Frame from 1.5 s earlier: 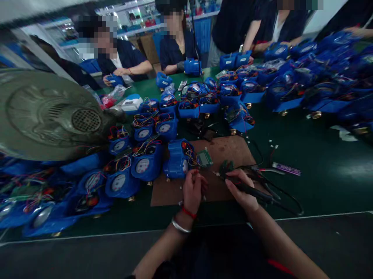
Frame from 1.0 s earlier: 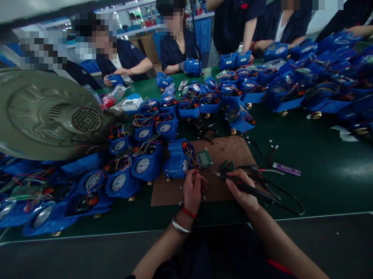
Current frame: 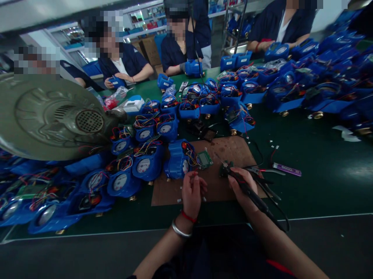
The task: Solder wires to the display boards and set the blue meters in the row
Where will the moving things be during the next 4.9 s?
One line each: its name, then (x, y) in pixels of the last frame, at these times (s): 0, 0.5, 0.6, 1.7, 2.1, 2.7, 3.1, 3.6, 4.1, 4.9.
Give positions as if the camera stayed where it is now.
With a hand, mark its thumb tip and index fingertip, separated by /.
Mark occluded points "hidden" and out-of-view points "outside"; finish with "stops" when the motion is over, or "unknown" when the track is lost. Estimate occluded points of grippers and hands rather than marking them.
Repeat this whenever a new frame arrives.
black soldering iron: (246, 186) (249, 185) (251, 184) (251, 184) (246, 187) (221, 184) (222, 184) (224, 179) (233, 180) (247, 182)
thin red wire with white connector: (196, 184) (209, 183) (210, 169) (197, 186) (201, 187) (197, 183) (205, 182) (204, 182) (194, 168) (195, 164)
left hand: (198, 176)/(198, 175) (212, 174)/(213, 173) (213, 167)/(213, 165) (202, 200)/(204, 191) (205, 192)/(205, 194) (201, 186)/(199, 189) (208, 186)/(210, 187) (208, 182)/(209, 184) (196, 171)/(197, 172) (196, 169)/(199, 170)

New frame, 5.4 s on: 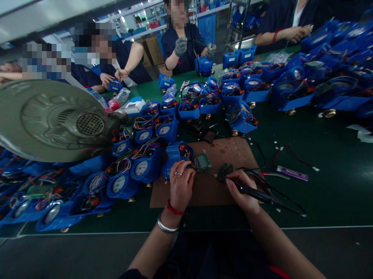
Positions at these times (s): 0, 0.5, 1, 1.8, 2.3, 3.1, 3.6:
black soldering iron: (245, 188) (248, 189) (247, 189) (249, 190) (246, 189) (246, 183) (211, 121)
thin red wire with white connector: (192, 167) (193, 167) (194, 167) (193, 167) (193, 167) (192, 185) (185, 194)
left hand: (192, 172)/(196, 173) (193, 172)/(196, 173) (194, 173)/(197, 174) (194, 172)/(196, 172) (194, 172)/(196, 172) (191, 200)/(195, 188) (174, 218)/(182, 210)
right hand: (226, 181)/(228, 179) (230, 180)/(232, 179) (228, 180)/(229, 179) (231, 181)/(231, 179) (228, 181)/(229, 180) (232, 174)/(235, 167) (202, 121)/(206, 123)

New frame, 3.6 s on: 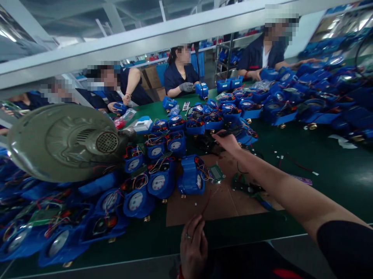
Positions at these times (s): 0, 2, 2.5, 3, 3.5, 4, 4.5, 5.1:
green and black wire stripper: (247, 187) (247, 187) (247, 187) (247, 187) (247, 187) (247, 187) (265, 178) (222, 160)
thin red wire with white connector: (205, 205) hidden hidden hidden (213, 173) (215, 199) (213, 187) (202, 195)

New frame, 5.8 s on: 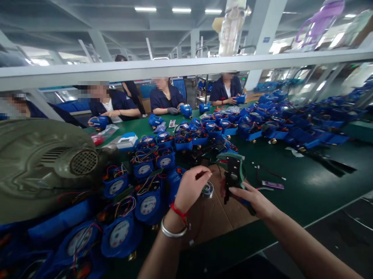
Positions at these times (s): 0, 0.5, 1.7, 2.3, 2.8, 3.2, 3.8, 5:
green and black wire stripper: (234, 177) (236, 188) (235, 187) (251, 191) (252, 194) (263, 191) stops
thin red wire with white connector: (203, 209) (205, 212) (205, 213) (207, 215) (210, 219) (211, 216) (207, 204) (207, 212)
left hand: (211, 173)/(213, 177) (211, 176)/(214, 178) (210, 175)/(213, 177) (206, 180)/(210, 178) (201, 199)/(204, 199) (207, 205)/(208, 204) (203, 203)/(206, 201) (204, 214)/(204, 209)
right hand: (231, 188)/(227, 191) (238, 202)/(225, 201) (229, 201)/(229, 208) (250, 202)/(250, 192) (252, 202)/(254, 187) (218, 214)/(216, 221) (213, 210)/(205, 209) unknown

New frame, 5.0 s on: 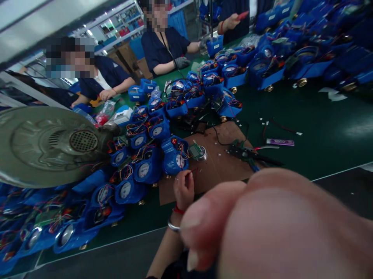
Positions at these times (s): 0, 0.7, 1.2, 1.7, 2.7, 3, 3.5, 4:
black soldering iron: hidden hidden hidden (199, 114) (234, 142) (249, 154) (241, 158) (238, 161)
left hand: (191, 175)/(192, 171) (190, 176)/(191, 172) (191, 176)/(192, 176) (192, 177)/(194, 174) (191, 179)/(193, 179) (186, 177)/(188, 177) (196, 179)/(198, 179) (198, 177)/(199, 178)

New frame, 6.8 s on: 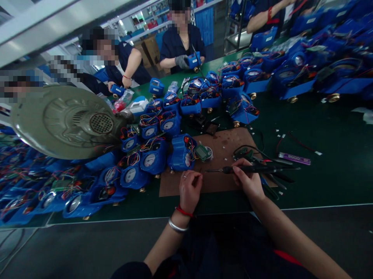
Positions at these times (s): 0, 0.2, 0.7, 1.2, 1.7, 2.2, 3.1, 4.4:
black soldering iron: (244, 170) (244, 169) (244, 169) (244, 169) (247, 168) (250, 168) (253, 167) (213, 155)
thin red wire with white connector: (202, 174) (202, 174) (201, 174) (202, 174) (202, 177) (197, 173) (194, 170) (197, 161)
left hand: (201, 176)/(202, 178) (201, 176)/(202, 177) (200, 175)/(202, 177) (201, 175)/(202, 177) (200, 175)/(201, 176) (197, 173)/(198, 174) (195, 173)/(191, 172) (202, 164)/(204, 164)
right hand: (234, 167)/(234, 168) (234, 167)/(234, 168) (234, 167)/(235, 168) (234, 167)/(234, 169) (238, 165)/(237, 166) (241, 165)/(239, 162) (244, 164)/(242, 162) (209, 154)/(206, 144)

